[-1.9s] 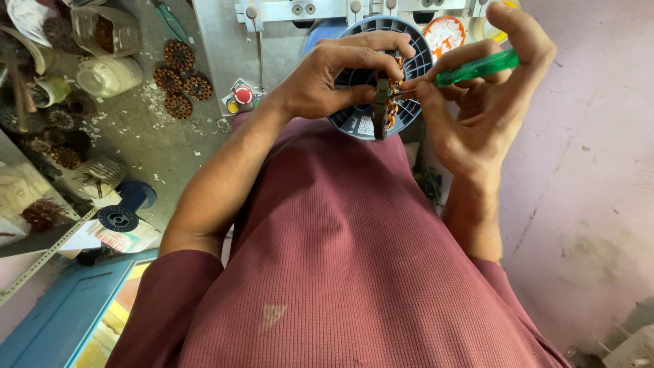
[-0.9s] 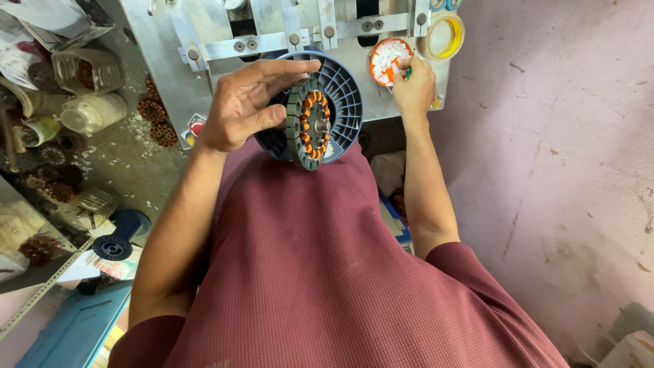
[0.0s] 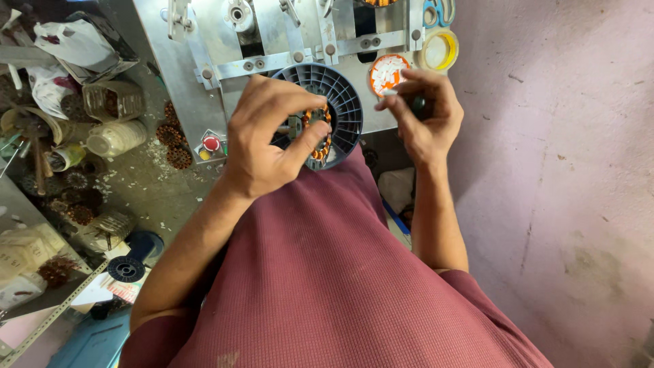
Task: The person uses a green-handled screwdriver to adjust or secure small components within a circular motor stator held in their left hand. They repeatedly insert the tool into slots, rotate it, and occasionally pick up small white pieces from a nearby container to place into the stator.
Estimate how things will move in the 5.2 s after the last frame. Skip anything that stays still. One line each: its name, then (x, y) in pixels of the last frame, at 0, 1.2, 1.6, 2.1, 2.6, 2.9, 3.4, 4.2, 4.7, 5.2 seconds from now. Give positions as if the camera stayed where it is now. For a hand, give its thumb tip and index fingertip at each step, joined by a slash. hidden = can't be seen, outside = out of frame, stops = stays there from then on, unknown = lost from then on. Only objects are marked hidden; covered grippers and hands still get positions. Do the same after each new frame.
copper-wound stator with shaft: (317, 135) (317, 135) (317, 135) (304, 137) (307, 145) stops
green-handled screwdriver: (417, 104) (356, 186) (328, 192) (332, 178) (316, 183) (307, 173) (322, 144) (327, 141) (359, 145) (354, 144)
small white insulation piece: (389, 93) (306, 168) (290, 163) (298, 147) (289, 148) (283, 148) hidden hidden hidden hidden
left hand: (321, 127)/(314, 106) (296, 174)/(292, 164) (288, 165)/(282, 157) (275, 151)/(287, 111) (283, 159)/(285, 132) (282, 149)/(286, 131) (272, 155)/(275, 122) (268, 146)/(274, 120) (279, 165)/(285, 114) (286, 151)/(283, 123)
right hand: (390, 100)/(401, 87) (316, 168)/(318, 158) (294, 163)/(297, 157) (301, 150)/(307, 145) (294, 151)/(294, 151) (291, 153)/(284, 151) (293, 150)/(289, 138) (306, 148)/(313, 120) (350, 143)/(402, 123) (325, 146)/(394, 126)

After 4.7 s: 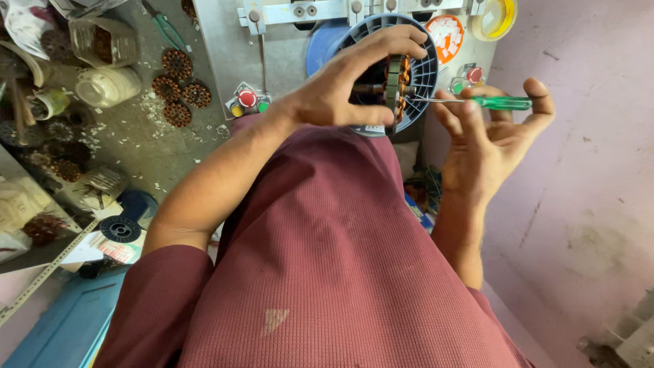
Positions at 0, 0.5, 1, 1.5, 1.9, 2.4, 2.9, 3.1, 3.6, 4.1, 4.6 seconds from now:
green-handled screwdriver: (478, 102) (478, 101) (483, 106) (451, 152) (435, 149) (496, 106) (446, 98) (504, 113) (475, 42) (478, 47) hidden
left hand: (386, 118)/(413, 59) (392, 103)/(404, 70) (388, 107)/(413, 56) (385, 121)/(410, 70) (393, 104)/(405, 72) (389, 98)/(407, 68) (394, 97)/(416, 66) (392, 90)/(422, 53) (401, 59)/(421, 16) (407, 59)/(423, 19) (462, 89)/(463, 78)
right hand: (476, 99)/(535, 82) (441, 101)/(531, 83) (451, 100)/(539, 92) (431, 127)/(487, 163) (422, 125)/(461, 161) (454, 90)/(530, 89) (427, 95)/(459, 86) (485, 97)/(544, 102) (470, 38)/(473, 28) (468, 36)/(471, 31) (458, 94)/(465, 84)

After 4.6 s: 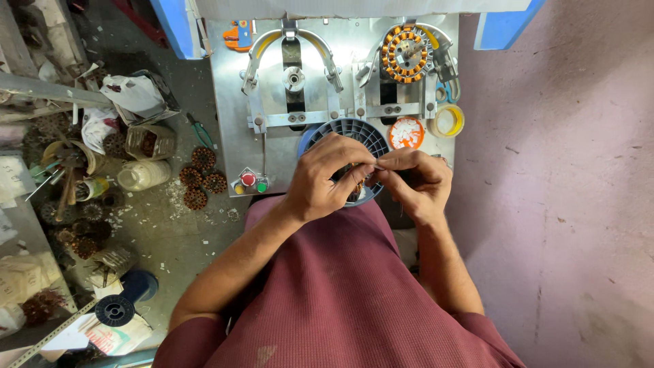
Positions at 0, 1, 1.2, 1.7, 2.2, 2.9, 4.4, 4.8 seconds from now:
copper-wound stator with shaft: (355, 188) (355, 188) (343, 170) stops
green-handled screwdriver: hidden hidden (372, 198) (360, 200) (370, 200) (385, 202) (394, 175) (402, 172)
small white insulation piece: (376, 167) (348, 166) (344, 169) (339, 169) (335, 168) hidden hidden hidden
left hand: (372, 166)/(368, 159) (320, 159)/(325, 137) (322, 171)/(338, 146) (329, 177)/(335, 154) (332, 173)/(337, 154) (325, 180)/(334, 157) (326, 179)/(333, 154) (324, 173)/(336, 149)
right hand: (383, 172)/(386, 165) (352, 169)/(357, 165) (347, 174)/(352, 169) (344, 173)/(344, 171) (342, 173)/(336, 169) (344, 179)/(344, 168) (373, 172)/(422, 154) (383, 167)/(437, 153)

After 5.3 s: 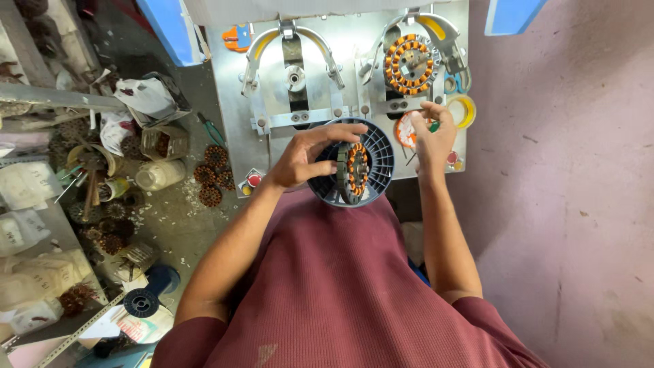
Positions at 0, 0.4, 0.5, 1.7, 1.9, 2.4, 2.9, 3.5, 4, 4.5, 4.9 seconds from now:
copper-wound stator with shaft: (354, 171) (368, 167) (371, 167) (378, 169) (378, 170) (366, 175) (343, 176) (330, 177) (325, 178) (328, 180) (337, 174)
green-handled screwdriver: (427, 134) (416, 105) hidden hidden hidden (442, 126) (424, 154) (370, 210) (358, 185) (364, 161) (367, 187)
copper-wound stator with metal hub: (411, 64) (411, 64) (419, 62) (433, 45) (432, 45) (410, 59) stops
left hand: (331, 171)/(355, 142) (344, 169)/(366, 139) (348, 168)/(368, 139) (355, 169)/(372, 143) (354, 171)/(372, 143) (343, 177)/(367, 144) (328, 177)/(343, 154) (327, 183)/(331, 160) (320, 185)/(328, 159) (324, 180)/(331, 161) (327, 176)/(337, 157)
right hand: (412, 115)/(425, 103) (396, 93)/(453, 70) (395, 88)/(454, 64) (393, 64)/(454, 51) (396, 74)/(450, 48) (440, 125)/(460, 98) (412, 155)/(457, 134) (351, 197)/(386, 209) (343, 181)/(369, 171) (347, 170)/(373, 136) (357, 177)/(379, 177)

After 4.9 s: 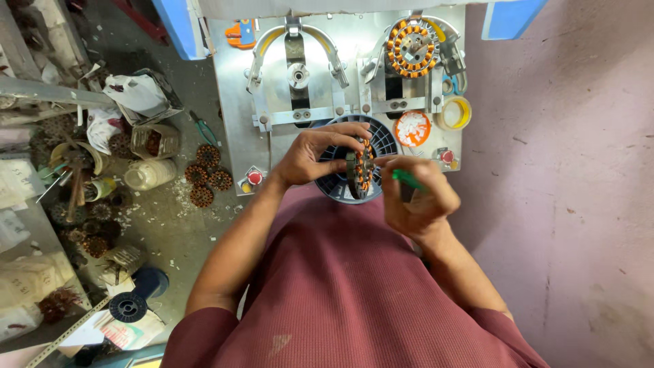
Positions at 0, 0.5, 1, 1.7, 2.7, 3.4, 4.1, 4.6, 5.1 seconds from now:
green-handled screwdriver: (403, 177) (437, 142) (429, 134) (432, 134) hidden (426, 133) (437, 138) (427, 127) (462, 136)
left hand: (350, 170)/(361, 151) (349, 153)/(363, 131) (354, 148)/(367, 128) (353, 147)/(368, 124) (355, 155)/(374, 131) (355, 153)/(373, 131) (357, 144)/(372, 129) (360, 139)/(374, 126) (389, 141)/(386, 130)
right hand: (390, 167)/(418, 165) (429, 139)/(431, 131) (425, 134)/(427, 127) (429, 132)/(431, 127) (422, 128)/(427, 126) (421, 131)/(425, 130) (428, 130)/(430, 128) (420, 124)/(423, 119) (436, 129)/(454, 124)

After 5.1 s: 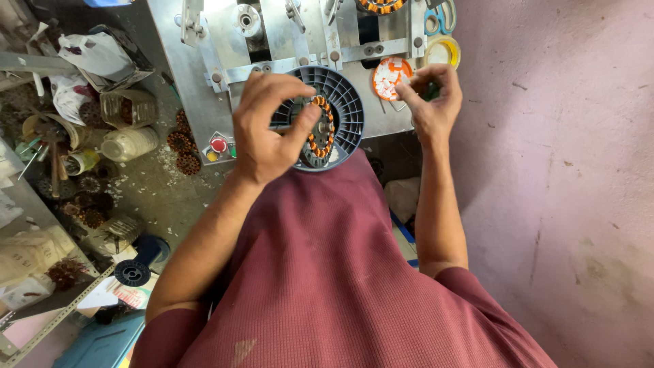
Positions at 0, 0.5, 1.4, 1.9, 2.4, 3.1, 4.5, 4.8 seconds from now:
copper-wound stator with shaft: (319, 131) (319, 131) (319, 131) (319, 131) (318, 140) (322, 147) (322, 144) (325, 141)
green-handled screwdriver: (427, 92) (360, 175) (305, 190) (312, 187) (316, 174) (301, 169) (322, 130) (318, 133)
small white insulation piece: (405, 82) (317, 146) (277, 176) (278, 163) (289, 147) (280, 144) hidden hidden
left hand: (315, 106)/(311, 92) (311, 145)/(306, 135) (272, 175)/(266, 171) (271, 165)/(266, 155) (269, 146)/(268, 110) (279, 143)/(279, 123) (267, 155)/(263, 120) (268, 143)/(269, 119)
right hand: (397, 85)/(418, 77) (330, 144)/(325, 140) (286, 174)/(288, 168) (287, 165)/(288, 157) (296, 151)/(296, 144) (290, 148)/(280, 145) (294, 145)/(299, 129) (297, 145)/(303, 129)

